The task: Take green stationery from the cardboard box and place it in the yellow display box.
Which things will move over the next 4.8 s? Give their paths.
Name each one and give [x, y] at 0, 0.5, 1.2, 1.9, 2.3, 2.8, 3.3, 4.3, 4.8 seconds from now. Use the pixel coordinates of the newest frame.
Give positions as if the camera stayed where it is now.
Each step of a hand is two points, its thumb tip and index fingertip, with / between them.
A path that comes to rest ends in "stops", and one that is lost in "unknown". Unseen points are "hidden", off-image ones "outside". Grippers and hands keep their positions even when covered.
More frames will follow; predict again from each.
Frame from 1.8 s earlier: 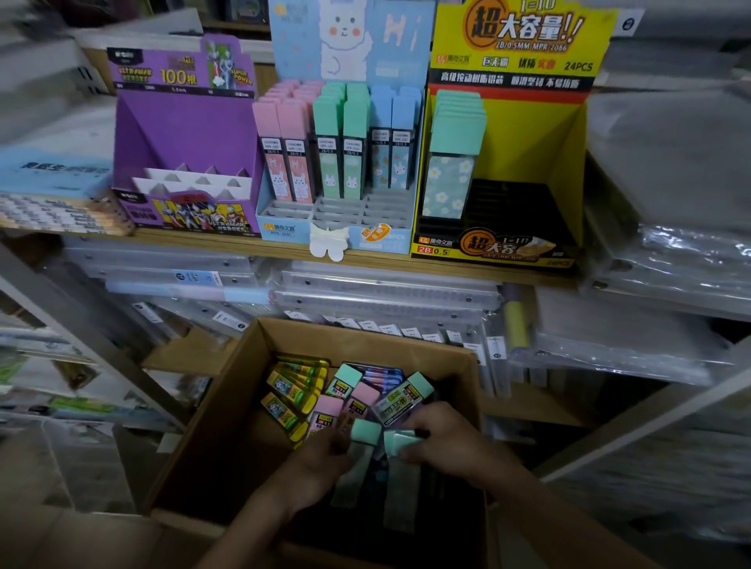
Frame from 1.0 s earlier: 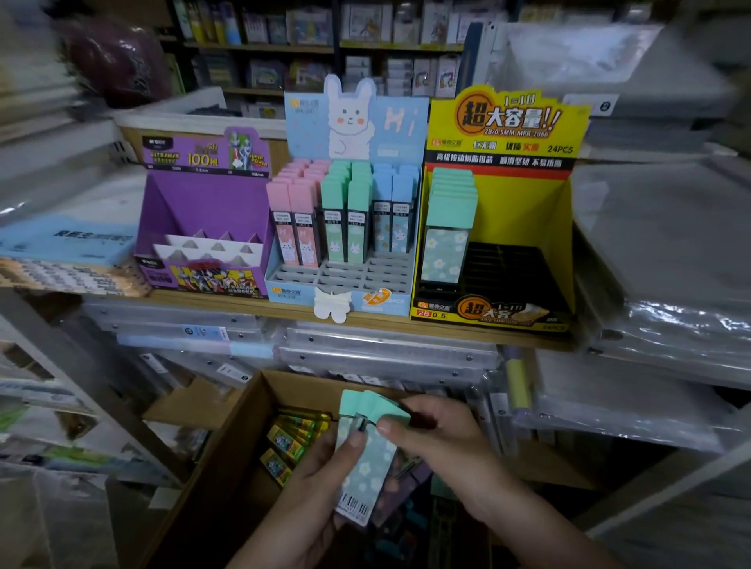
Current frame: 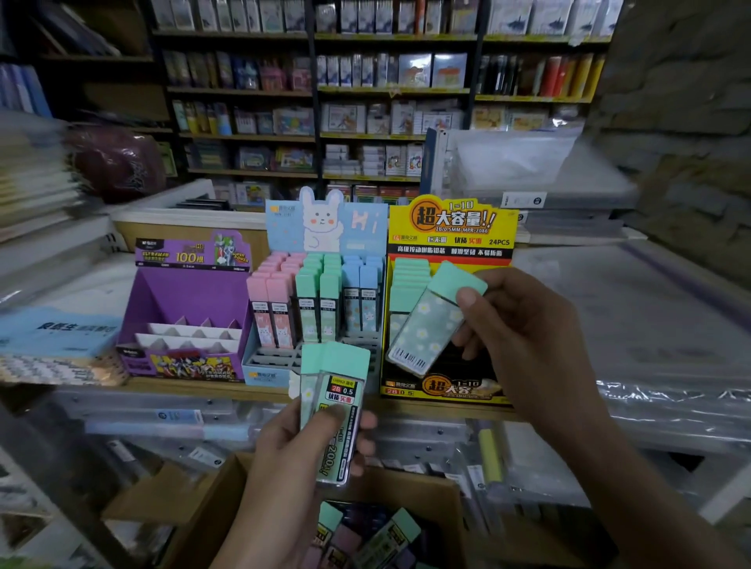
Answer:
green-capped pencil lead case: [435, 318] [418, 319] [407, 328] [411, 327] [405, 310] [405, 310] [405, 310] hidden hidden
green-capped pencil lead case: [340, 413] [335, 382] [341, 379] [360, 374] [385, 381] [425, 335] [423, 319] [408, 343] [410, 344]
green-capped pencil lead case: [311, 389] [305, 365] [309, 360] [323, 364] [347, 370] [329, 388] [318, 388] [313, 383] [322, 372]
left hand: [345, 410]/[352, 390] [337, 377]/[349, 362] [342, 374]/[353, 359] [366, 376]/[378, 365] [394, 387]/[401, 370] [340, 368]/[365, 371] [329, 369]/[343, 360] [323, 367]/[339, 355] [332, 356]/[341, 340]
right hand: [465, 293]/[460, 302] [435, 299]/[432, 297] [414, 310]/[431, 318] [432, 314]/[445, 324] [408, 336]/[408, 341] [451, 300]/[455, 318] [441, 297]/[448, 302] [418, 322]/[431, 333] [425, 327]/[437, 324]

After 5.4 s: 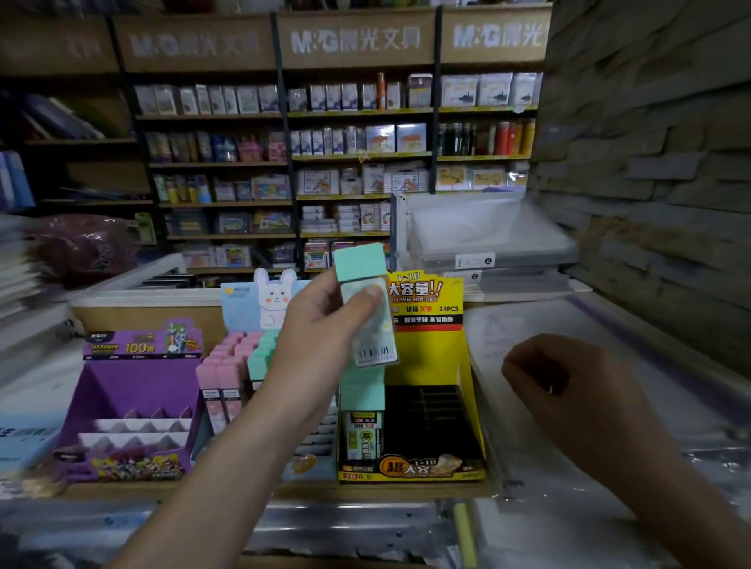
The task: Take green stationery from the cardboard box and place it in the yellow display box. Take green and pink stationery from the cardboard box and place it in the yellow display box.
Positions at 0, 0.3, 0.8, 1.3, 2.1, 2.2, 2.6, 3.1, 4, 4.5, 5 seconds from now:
green-capped pencil lead case: [366, 305] [403, 301] [408, 341] [408, 352] [410, 359] [410, 359] [407, 361] [401, 352] stops
left hand: [371, 291]/[382, 273] [406, 291]/[410, 270] [410, 325]/[413, 321] [407, 326]/[414, 325] [409, 331]/[415, 326] [408, 331]/[416, 322] [398, 327]/[408, 328] [402, 335]/[410, 327] outside outside outside
right hand: [507, 374]/[506, 376] [519, 394]/[517, 394] [519, 396]/[523, 400] [518, 398]/[522, 399] [520, 398]/[524, 401] [521, 399]/[523, 400] [521, 398]/[523, 399] [521, 396]/[521, 392] outside outside outside

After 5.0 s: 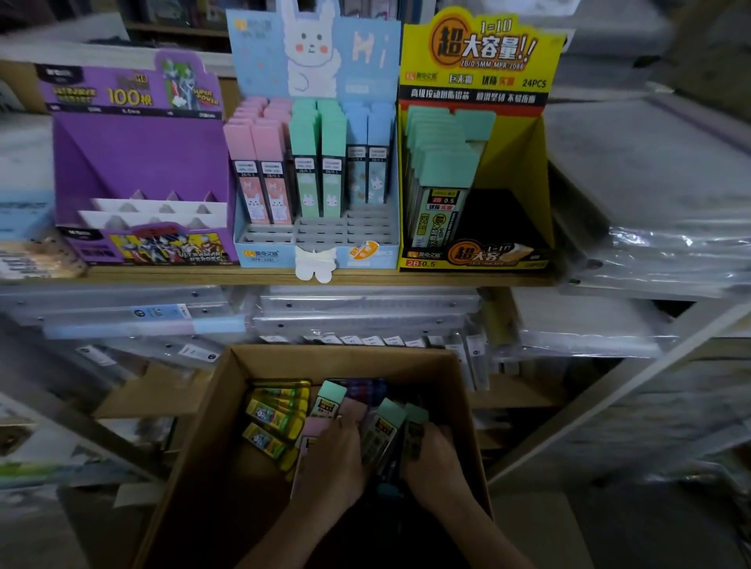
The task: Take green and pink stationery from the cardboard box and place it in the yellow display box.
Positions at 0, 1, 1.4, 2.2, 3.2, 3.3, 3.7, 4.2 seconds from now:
green-capped pencil lead case: [380, 433] [365, 427] [303, 423] [245, 427] [256, 376] [250, 377] [242, 357] [324, 286]
green-capped pencil lead case: [413, 439] [384, 436] [321, 433] [269, 435] [297, 383] [292, 382] [292, 362] [395, 284]
green-capped pencil lead case: [325, 404] [325, 404] [325, 404] [319, 403] [336, 386] [334, 384] [348, 354] [508, 250]
left hand: [361, 450]/[359, 417] [368, 442]/[374, 426] [325, 442]/[328, 432] [277, 445]/[274, 431] [304, 411]/[306, 386] [301, 412]/[301, 383] [309, 398]/[301, 363] [399, 318]/[379, 285]
right hand: [409, 447]/[409, 419] [388, 434]/[389, 415] [349, 419]/[349, 427] [327, 407]/[340, 388] [371, 350]/[371, 323] [371, 349]/[372, 322] [364, 349]/[376, 285] [466, 267]/[488, 195]

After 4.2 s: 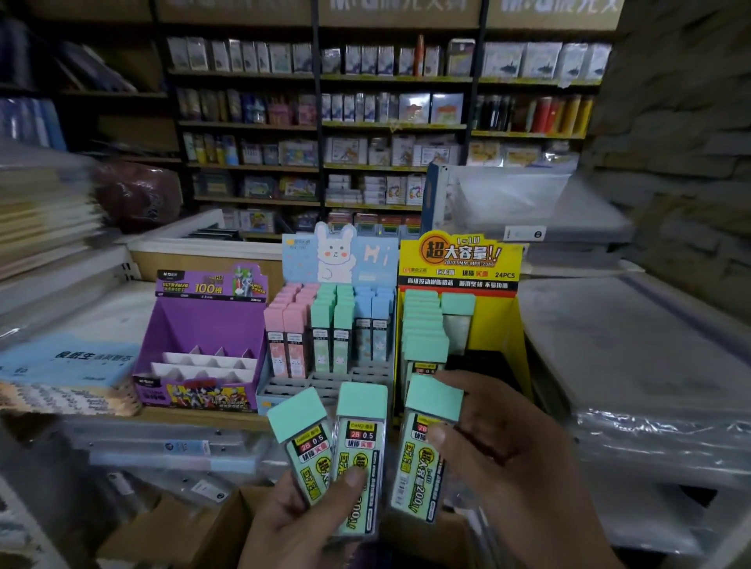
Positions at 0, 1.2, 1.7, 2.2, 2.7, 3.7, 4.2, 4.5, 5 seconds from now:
green-capped pencil lead case: [307, 452] [381, 338] [379, 339] [379, 339] [376, 343] [423, 359] [389, 359] [387, 359] [396, 357]
green-capped pencil lead case: [359, 459] [432, 340] [428, 340] [428, 340] [425, 343] [479, 330] [484, 306] [481, 319] [477, 326]
green-capped pencil lead case: [425, 448] [485, 310] [477, 318] [477, 323] [469, 326] [462, 325] [458, 325] hidden hidden
left hand: [365, 488]/[358, 451] [439, 349]/[411, 334] [436, 354]/[408, 338] [435, 352]/[406, 337] [430, 359]/[407, 342] [442, 354]/[450, 349] [404, 349]/[407, 346] [398, 351]/[408, 347] [412, 354]/[411, 343]
right hand: [429, 441]/[441, 384] [481, 291]/[489, 285] [478, 300]/[475, 288] [480, 306]/[480, 288] [479, 308]/[464, 296] [490, 299]/[487, 285] [487, 290]/[495, 284] [480, 302]/[491, 290] [476, 311]/[486, 296]

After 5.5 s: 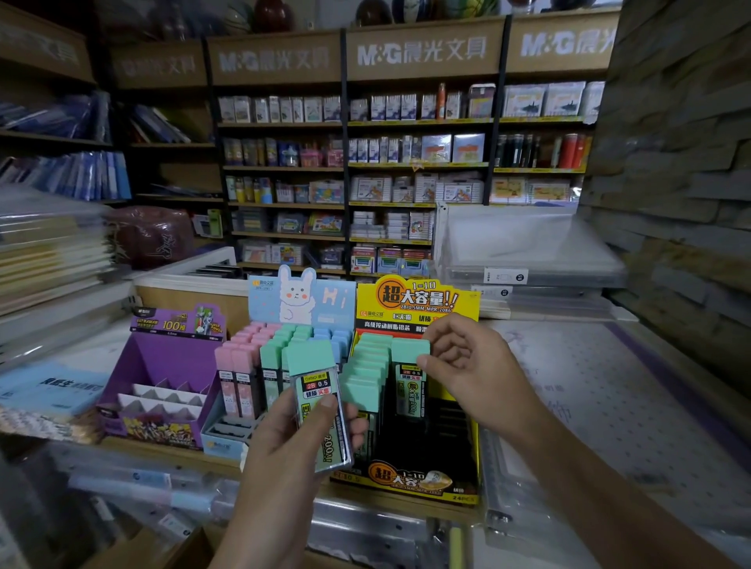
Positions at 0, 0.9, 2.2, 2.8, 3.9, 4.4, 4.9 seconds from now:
green-capped pencil lead case: [319, 405] [330, 402] [405, 348] [410, 378] [421, 382] [409, 392] [405, 391]
green-capped pencil lead case: [410, 378] [409, 382] [413, 401] hidden hidden hidden hidden
left hand: [332, 402]/[338, 387] [342, 399]/[352, 391] [409, 338]/[413, 317] [413, 351]/[423, 348] [415, 356]/[426, 341] [406, 358]/[416, 347] [405, 354]/[413, 341]
right hand: [417, 360]/[424, 346] [419, 367]/[416, 350] [500, 400]/[501, 392] [508, 408]/[506, 414] [508, 408]/[504, 413] [509, 412]/[509, 418] [510, 411]/[509, 417]

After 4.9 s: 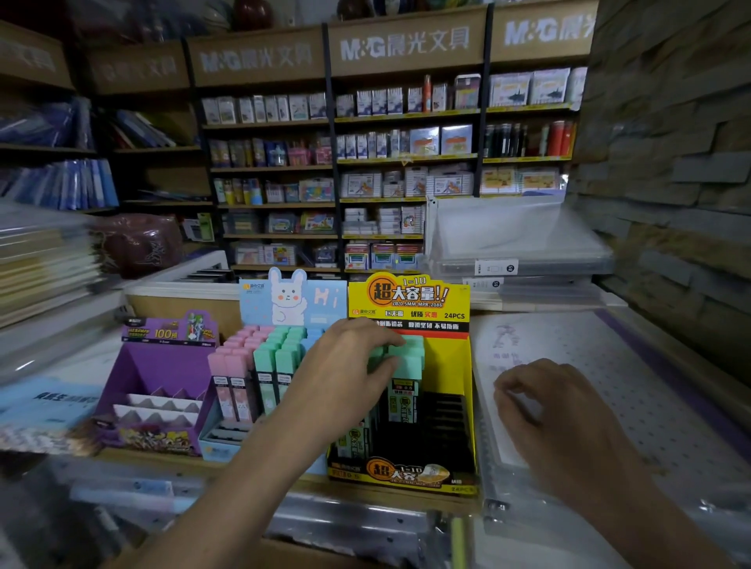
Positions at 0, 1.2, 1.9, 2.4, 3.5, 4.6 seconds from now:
pink pencil lead case: hidden outside outside outside [288, 442] [401, 313]
pink pencil lead case: hidden outside outside outside [378, 457] [444, 358]
left hand: [398, 351]/[405, 337] outside outside outside [300, 424]/[303, 429] [403, 305]/[406, 278]
right hand: [504, 401]/[503, 407] outside outside outside [409, 409]/[411, 407] [445, 337]/[448, 335]

